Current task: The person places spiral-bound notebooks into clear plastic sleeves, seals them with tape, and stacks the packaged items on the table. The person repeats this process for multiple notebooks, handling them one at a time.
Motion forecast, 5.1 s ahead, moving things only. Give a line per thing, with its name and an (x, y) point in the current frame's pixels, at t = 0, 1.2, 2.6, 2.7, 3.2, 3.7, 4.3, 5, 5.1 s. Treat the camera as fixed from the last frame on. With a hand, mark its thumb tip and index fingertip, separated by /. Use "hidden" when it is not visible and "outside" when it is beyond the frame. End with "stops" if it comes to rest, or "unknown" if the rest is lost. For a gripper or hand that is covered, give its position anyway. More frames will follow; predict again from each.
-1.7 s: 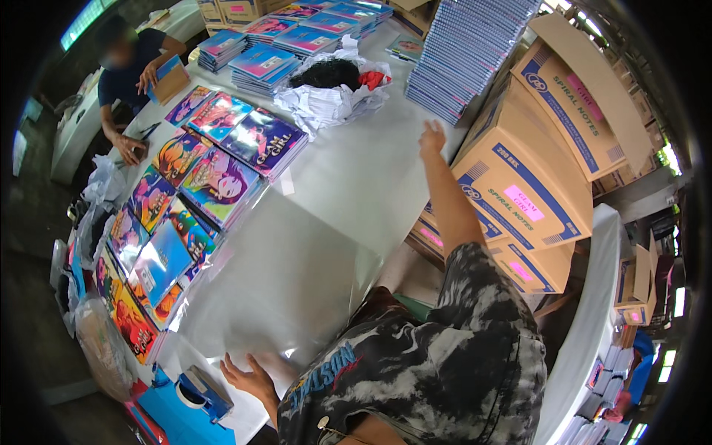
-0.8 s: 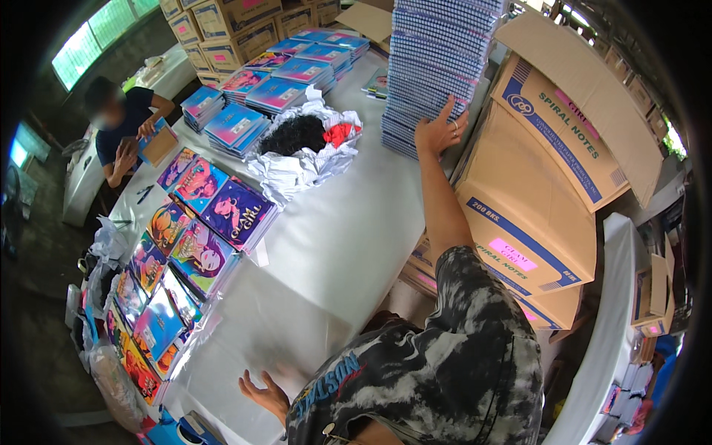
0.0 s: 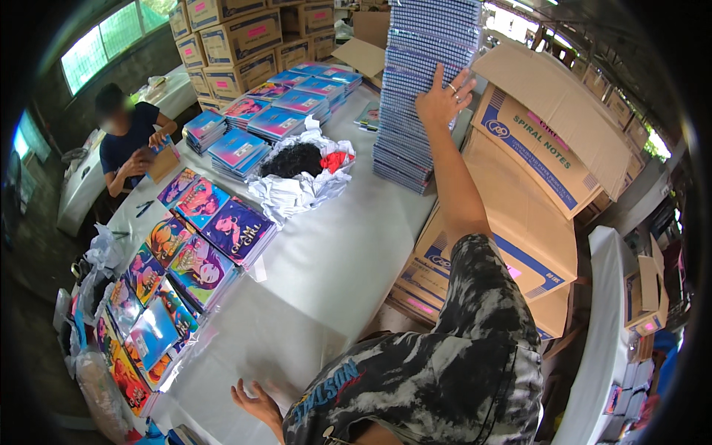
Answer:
bundle of purple spiral notebooks: hidden outside (406, 40) (392, 54) (390, 191) (384, 197) stops
blue and pink spiral notebook: (152, 335) (152, 335) (152, 335) (152, 335) (152, 335) (152, 335) (152, 335) (164, 342) (139, 366)
dark purple spiral notebook: (237, 229) (237, 229) (237, 229) (237, 229) (237, 229) (237, 229) (237, 229) (244, 226) (227, 248)
clear plastic sleeve: (254, 350) (254, 350) (254, 350) (254, 350) (254, 350) (254, 350) (253, 373) (260, 371) (260, 371)
left hand: (253, 383)/(239, 381) (261, 367)/(247, 363) outside (340, 25)/(360, 21) (371, 179)/(364, 191) (317, 281)/(286, 267) (217, 423)/(200, 425) (178, 360)/(170, 347) (138, 391)/(136, 384)
right hand: (428, 94)/(441, 66) (452, 15)/(469, 3) (442, 45)/(460, 12) (442, 47)/(467, 8) (454, 56)/(475, 22) (359, 87)/(387, 47) (298, 316)/(291, 290) (252, 252)/(251, 236) (241, 258)/(233, 252)

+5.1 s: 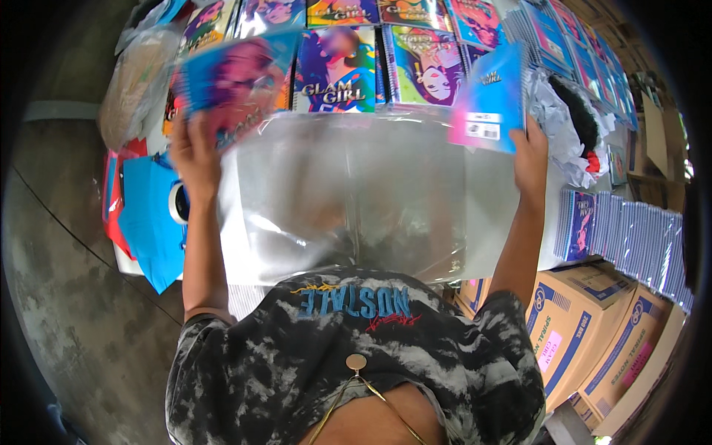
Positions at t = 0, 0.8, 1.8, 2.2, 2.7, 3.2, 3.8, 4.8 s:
blue and pink spiral notebook: (236, 87) (328, 194) hidden hidden hidden hidden hidden hidden
dark purple spiral notebook: (492, 100) (379, 190) hidden hidden hidden hidden hidden hidden
orange and pink spiral notebook: hidden (257, 74) (328, 196) (328, 196) hidden hidden hidden hidden
green and purple spiral notebook: (427, 67) (430, 64) (372, 174) (372, 174) hidden hidden hidden hidden
red and yellow spiral notebook: (194, 87) (194, 87) (194, 87) (195, 87) (224, 108) (328, 209) (328, 209) hidden
blue multicolored spiral notebook: (336, 70) (336, 70) (336, 70) (353, 68) (333, 191) (340, 150) (340, 150) hidden
white and yellow spiral notebook: (208, 24) (208, 24) (208, 24) (208, 24) (208, 24) (208, 24) (192, 43) (328, 215)
purple and yellow spiral notebook: (342, 10) (342, 10) (342, 10) (342, 10) (342, 10) (342, 10) (359, 11) (343, 154)
left hand: (200, 118)/(205, 107) (294, 74)/(267, 60) (266, 198)/(285, 179) (210, 84)/(170, 85) (195, 135)/(208, 137) (237, 56)/(223, 44) (168, 51)/(168, 51) (276, 196)/(257, 179)
right hand: (499, 129)/(494, 113) (417, 67)/(457, 63) (373, 128)/(381, 114) (307, 81)/(347, 47) (371, 173)/(349, 158) (375, 29)/(369, 10) (334, 21)/outside (424, 32)/(417, 17)

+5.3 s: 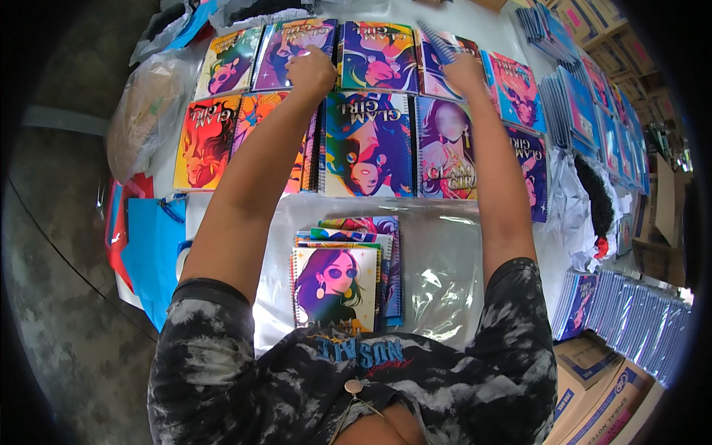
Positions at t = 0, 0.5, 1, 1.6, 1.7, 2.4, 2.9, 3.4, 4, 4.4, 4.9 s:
orange swirl spiral notebook: (451, 61) (350, 278) (381, 257) (381, 257) (381, 257) hidden hidden hidden hidden hidden hidden
lavender spiral notebook: (295, 55) (199, 176) (335, 286) (335, 308) hidden hidden hidden hidden hidden hidden (218, 181)
blue and pink spiral notebook: (516, 90) (516, 90) (519, 91) (377, 238) (333, 291) hidden hidden hidden hidden hidden (242, 232)
stack of assorted spiral notebooks: hidden hidden hidden hidden hidden (350, 343) (353, 334) (352, 320) (349, 317) (356, 299) (353, 310)
left hand: (334, 62)/(315, 52) (237, 180)/(238, 160) (325, 292)/(288, 262) (278, 275)/(285, 254) (295, 274)/(298, 251) (306, 376)/(287, 290) (332, 360)/(299, 286) (343, 340)/(303, 281) (325, 326)/(289, 320) (325, 313)/(307, 300) (213, 256)/(216, 237)
right hand: (450, 71)/(461, 61) (399, 265)/(378, 261) (536, 120)/(551, 126) (473, 214)/(472, 198) (423, 258)/(426, 243) (371, 375)/(404, 321) (364, 365)/(412, 313) (359, 347)/(406, 306) (401, 355)/(410, 298) (401, 341)/(411, 293) (377, 347)/(407, 299)

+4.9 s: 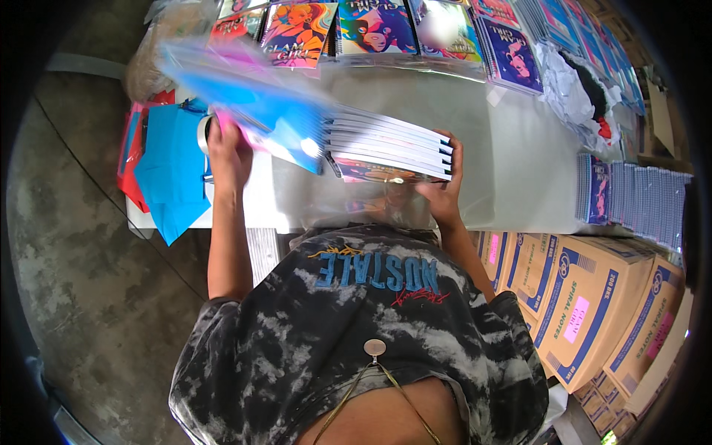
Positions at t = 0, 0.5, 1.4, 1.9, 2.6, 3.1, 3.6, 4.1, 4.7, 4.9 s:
lavender spiral notebook: (239, 80) (233, 69) (218, 43) (263, 24) stops
blue and pink spiral notebook: (261, 117) (267, 36) hidden hidden hidden hidden hidden hidden hidden hidden
stack of assorted spiral notebooks: (387, 147) (385, 153) (386, 140) (387, 144) (401, 160) (384, 179) (383, 128) stops
left hand: (234, 118)/(238, 108) (246, 50)/(226, 54) (148, 45)/(152, 41) (397, 211)/(383, 163) (363, 186)/(346, 126) (364, 192)/(363, 171) (369, 141)/(352, 153) (300, 140)/(283, 128) (304, 146)/(297, 141) (293, 148)/(295, 161)
right hand: (423, 183)/(439, 133) (404, 180)/(433, 140) (409, 164)/(434, 128) (406, 216)/(441, 135) (412, 192)/(448, 131) (393, 197)/(409, 165) (406, 137)/(426, 162) (466, 154)/(474, 144) (477, 138)/(479, 137) (475, 133)/(473, 140)

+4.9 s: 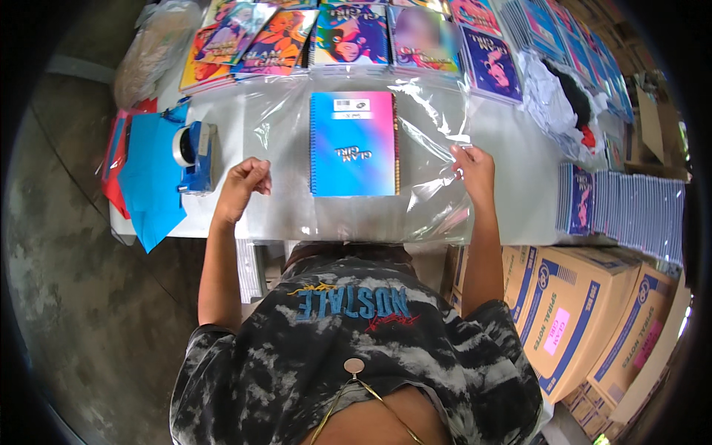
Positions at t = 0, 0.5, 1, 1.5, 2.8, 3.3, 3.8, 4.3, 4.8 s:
clear plastic sleeve: (356, 159) (358, 160) (361, 158) (361, 159) (364, 159) (373, 158) (358, 150) (349, 145) (355, 145)
left hand: (267, 164)/(269, 176) (273, 160)/(276, 176) (280, 155)/(282, 165) (270, 160)/(280, 165) (276, 157)/(281, 165) (283, 156)/(285, 165) (352, 161)/(352, 154) (315, 86)/(311, 68) (354, 63)/(352, 62)
right hand: (452, 147)/(451, 153) (454, 156)/(461, 151) (453, 134)/(452, 131) (446, 172)/(469, 165) (455, 146)/(449, 145) (441, 151)/(440, 156) (363, 148)/(363, 152) (336, 158)/(347, 160) (333, 156)/(343, 158)

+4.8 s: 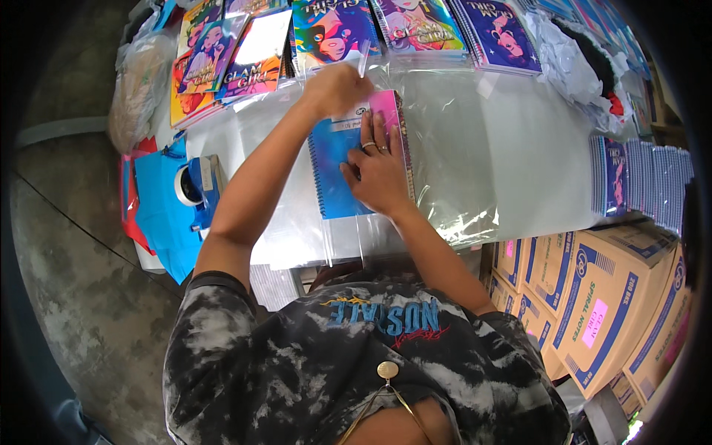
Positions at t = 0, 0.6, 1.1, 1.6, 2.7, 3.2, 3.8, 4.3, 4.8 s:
stack of assorted spiral notebooks: (359, 155) (364, 155) (366, 152) (366, 150) (341, 135) stops
clear plastic sleeve: (362, 161) (365, 165) (368, 165) (366, 163) (345, 152) (340, 154) stops
left hand: (345, 59)/(343, 57) (353, 151)/(333, 117) (268, 224)/(252, 209) (199, 232)/(208, 226) (288, 151)/(280, 117) (355, 169)/(335, 131) (297, 93)/(296, 50) (216, 200)/(210, 195) (195, 224)/(209, 219)
right hand: (345, 165)/(357, 164) (346, 163)/(351, 159) (360, 168)/(367, 172) (369, 154)/(342, 92) (370, 147)/(405, 82) (356, 143)/(365, 99) (349, 153)/(336, 131) (352, 147)/(354, 154) (374, 135)/(376, 148)

